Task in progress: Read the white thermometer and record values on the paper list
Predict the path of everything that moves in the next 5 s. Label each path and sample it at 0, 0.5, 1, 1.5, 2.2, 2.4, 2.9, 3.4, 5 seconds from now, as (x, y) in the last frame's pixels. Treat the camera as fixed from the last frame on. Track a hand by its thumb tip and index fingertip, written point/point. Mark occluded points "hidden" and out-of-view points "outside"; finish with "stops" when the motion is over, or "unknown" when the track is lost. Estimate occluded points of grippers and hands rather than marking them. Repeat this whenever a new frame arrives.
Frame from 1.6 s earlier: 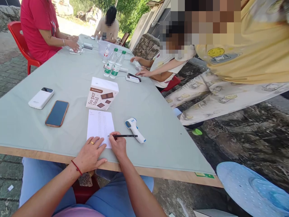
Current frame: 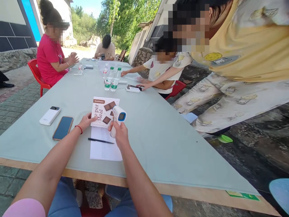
white infrared thermometer: (118, 119) (110, 121) (110, 121) (110, 121) (111, 121) (111, 121) (112, 121) (116, 123) (132, 135)
white Super Meal snack box: (104, 112) (104, 112) (105, 113) (105, 113) (105, 113) (105, 113) (105, 113) (105, 113) (100, 106)
left hand: (98, 117)/(97, 114) (98, 119)/(96, 116) (98, 120)/(97, 116) (98, 120)/(97, 116) (98, 120)/(97, 116) (98, 120)/(97, 116) (98, 120)/(97, 116) (98, 121)/(97, 116) (95, 115)/(92, 109)
right hand: (113, 121)/(112, 123) (104, 122)/(104, 126) (104, 121)/(105, 128) (104, 121)/(104, 127) (105, 121)/(105, 128) (105, 121)/(105, 126) (106, 121)/(105, 124) (108, 128)/(109, 123) (130, 143)/(132, 137)

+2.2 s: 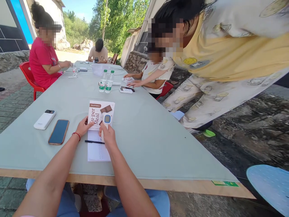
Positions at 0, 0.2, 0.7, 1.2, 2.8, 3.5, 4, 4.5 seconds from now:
black pen: (96, 142) (96, 142) (96, 142) (96, 142) (96, 142) (100, 143) (125, 141) (124, 152)
white infrared thermometer: (107, 122) (107, 122) (107, 123) (111, 124) (127, 135) (134, 141) stops
white Super Meal snack box: (101, 115) (101, 115) (101, 115) (101, 115) (95, 108) (94, 111) stops
left hand: (94, 122)/(93, 118) (94, 122)/(93, 118) (94, 122)/(93, 118) (95, 123)/(93, 118) (91, 117)/(88, 112) (100, 155)/(102, 141) (118, 192)/(111, 160) (110, 184)/(111, 160)
right hand: (101, 123)/(101, 129) (101, 122)/(102, 128) (102, 122)/(101, 126) (104, 129)/(105, 124) (126, 143)/(127, 137) (106, 144)/(104, 142) (112, 141)/(113, 143) (112, 145)/(110, 144)

